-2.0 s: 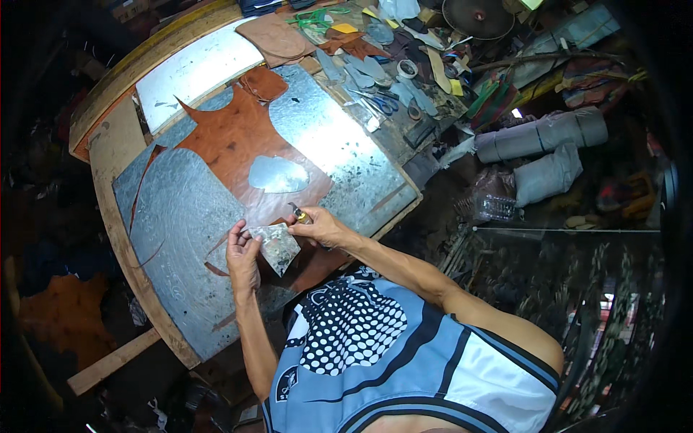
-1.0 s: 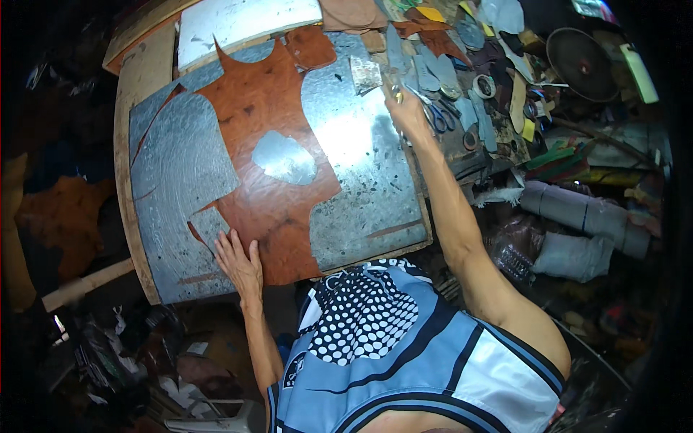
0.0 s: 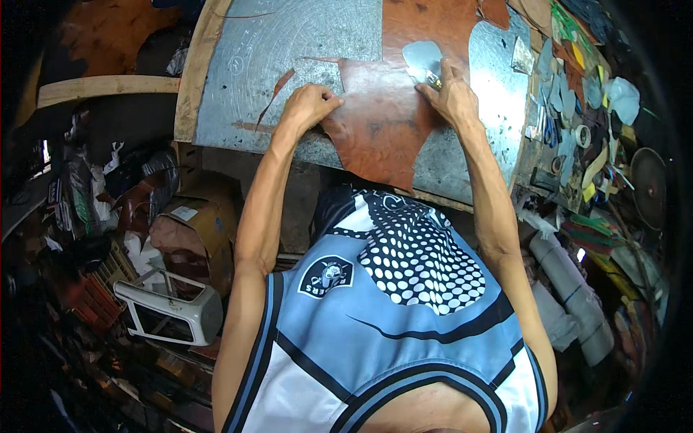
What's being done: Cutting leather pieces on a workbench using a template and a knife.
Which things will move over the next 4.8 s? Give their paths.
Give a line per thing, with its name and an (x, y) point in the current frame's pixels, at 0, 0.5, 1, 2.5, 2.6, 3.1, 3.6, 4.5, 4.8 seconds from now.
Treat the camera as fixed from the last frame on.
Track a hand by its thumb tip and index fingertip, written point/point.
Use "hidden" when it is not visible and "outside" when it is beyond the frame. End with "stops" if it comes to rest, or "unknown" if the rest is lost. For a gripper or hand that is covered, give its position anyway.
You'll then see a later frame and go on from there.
leather knife with brass collar: (435, 81) (420, 102) (425, 88) (436, 116) (422, 101) (414, 92) (421, 109) (392, 146) (410, 122)
rounded tongue-shaped metal template: (424, 63) (408, 77) (422, 65) (399, 104) (384, 94) (373, 82) (372, 80) (363, 144) (376, 86)
left hand: (337, 99)/(329, 98) (349, 89)/(342, 89) (334, 93)/(332, 83) (310, 103)/(291, 79) (325, 94)/(308, 62) (354, 102)/(351, 57) (341, 81)/(332, 46) (353, 124)/(371, 96) (354, 116)/(342, 73)
right hand: (420, 85)/(446, 61) (405, 105)/(436, 81) (418, 93)/(442, 81) (418, 114)/(424, 100) (408, 103)/(413, 89) (399, 90)/(409, 82) (405, 107)/(418, 95) (381, 147)/(382, 132) (395, 116)/(397, 106)

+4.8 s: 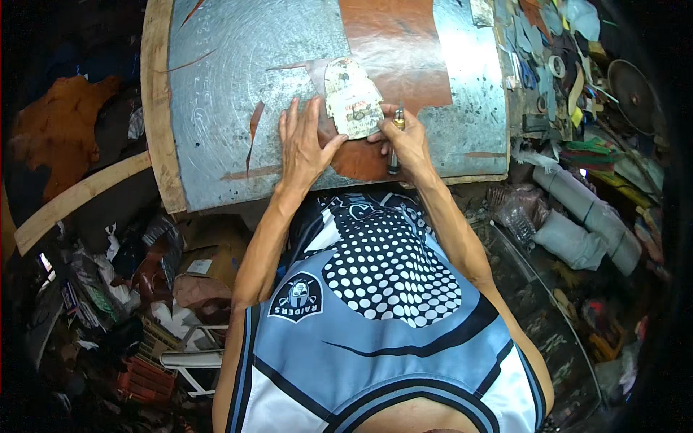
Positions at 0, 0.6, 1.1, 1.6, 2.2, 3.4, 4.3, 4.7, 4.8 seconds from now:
leather knife with brass collar: (397, 121) (386, 122) (423, 122) (421, 184) (461, 210) (378, 68) (380, 75) (433, 88) (441, 123)
rounded tongue-shaped metal template: (353, 99) (349, 97) (347, 99) (355, 104) (446, 165) (376, 116) (373, 125) (382, 103) (399, 88)
left hand: (342, 136)/(316, 98) (339, 140)/(323, 102) (331, 133)/(311, 96) (358, 137)/(357, 97) (339, 165)/(332, 132) (348, 184)/(340, 161) (349, 167)/(332, 139) (362, 153)/(348, 119) (359, 150)/(345, 116)
right hand: (381, 121)/(379, 109) (376, 122)/(382, 94) (406, 118)/(409, 100) (409, 176)/(413, 180) (458, 189)/(459, 182) (376, 76)/(371, 68) (380, 86)/(372, 82) (412, 96)/(407, 85) (423, 116)/(424, 101)

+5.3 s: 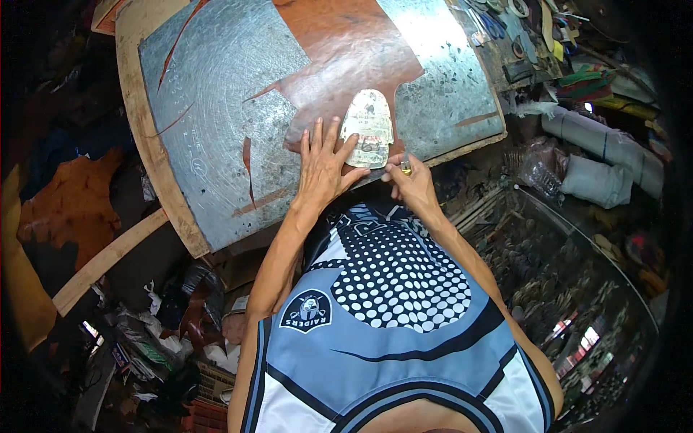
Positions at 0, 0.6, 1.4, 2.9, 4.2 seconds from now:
leather knife with brass collar: (405, 166) (397, 146) (378, 162) (390, 154) (408, 113)
rounded tongue-shaped metal template: (366, 129) (354, 130) (401, 134) stops
left hand: (363, 170)/(353, 134) (356, 171)/(345, 140) (338, 182)/(327, 157) (335, 163)/(334, 150) (460, 139)/(442, 127)
right hand: (392, 164)/(392, 161) (388, 147)/(386, 133) (372, 163)/(366, 143) (378, 158)/(379, 147) (407, 113)/(410, 108)

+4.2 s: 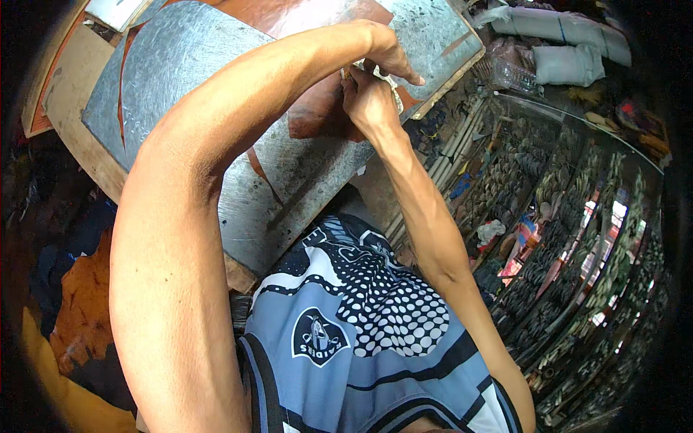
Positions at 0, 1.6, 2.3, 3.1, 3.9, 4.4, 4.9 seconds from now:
leather knife with brass collar: (348, 76) (365, 130) (351, 125) (349, 137) (358, 153) (343, 153) (346, 151)
left hand: (418, 87)/(393, 71) (349, 90)/(356, 85) (325, 110)/(335, 93) (331, 103)/(340, 88) (321, 108)/(330, 92) (319, 127)/(319, 106) (312, 138)/(309, 110)
right hand: (346, 78)/(348, 68) (365, 135)/(365, 119) (359, 125)/(346, 120) (353, 144)/(353, 133) (357, 157)/(352, 144) (347, 159)/(338, 146) (353, 155)/(342, 148)

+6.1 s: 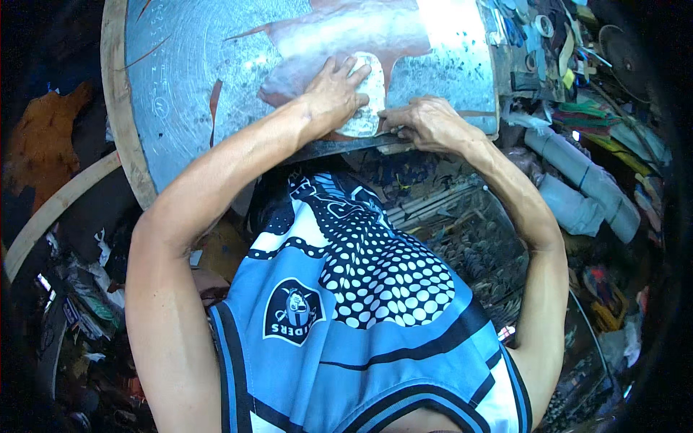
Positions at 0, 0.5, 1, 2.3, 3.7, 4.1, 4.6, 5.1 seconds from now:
leather knife with brass collar: (394, 130) (393, 123) (382, 117) (389, 103) (368, 54) (374, 35) (378, 41) (385, 43)
left hand: (351, 106)/(358, 99) (368, 117)/(358, 97) (356, 114)/(350, 94) (353, 109)/(348, 95) (393, 101)/(381, 79) (386, 103)/(378, 84) (383, 106)/(374, 92) (383, 106)/(374, 93)
right hand: (409, 129)/(389, 124) (406, 126)/(388, 121) (400, 110)/(378, 114) (414, 101)/(390, 96) (376, 52)/(362, 48) (380, 34)/(369, 30) (388, 40)/(374, 34) (399, 42)/(387, 35)

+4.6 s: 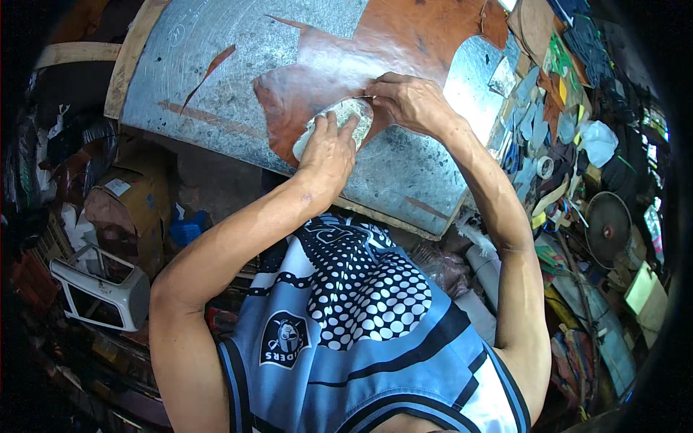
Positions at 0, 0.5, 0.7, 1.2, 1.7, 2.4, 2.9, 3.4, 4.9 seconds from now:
leather knife with brass collar: (370, 99) (375, 104) (379, 108) (389, 123) (391, 135) (363, 177) (387, 185) (388, 166) (381, 182)
rounded tongue-shaped metal template: (335, 129) (335, 129) (335, 129) (335, 129) (335, 129) (335, 129) (335, 129) (351, 129) (347, 134)
left hand: (337, 155)/(338, 139) (337, 156)/(338, 141) (338, 156)/(340, 141) (340, 156)/(350, 137) (343, 152)/(365, 131) (350, 156)/(365, 135) (342, 160)/(365, 129) (329, 166)/(347, 127) (415, 61)/(404, 71)
right hand: (379, 102)/(372, 91) (386, 109)/(381, 99) (387, 114)/(384, 104) (391, 128)/(391, 115) (392, 140)/(396, 130) (363, 179)/(370, 172) (380, 195)/(389, 184) (378, 153)/(377, 150) (384, 169)/(386, 165)

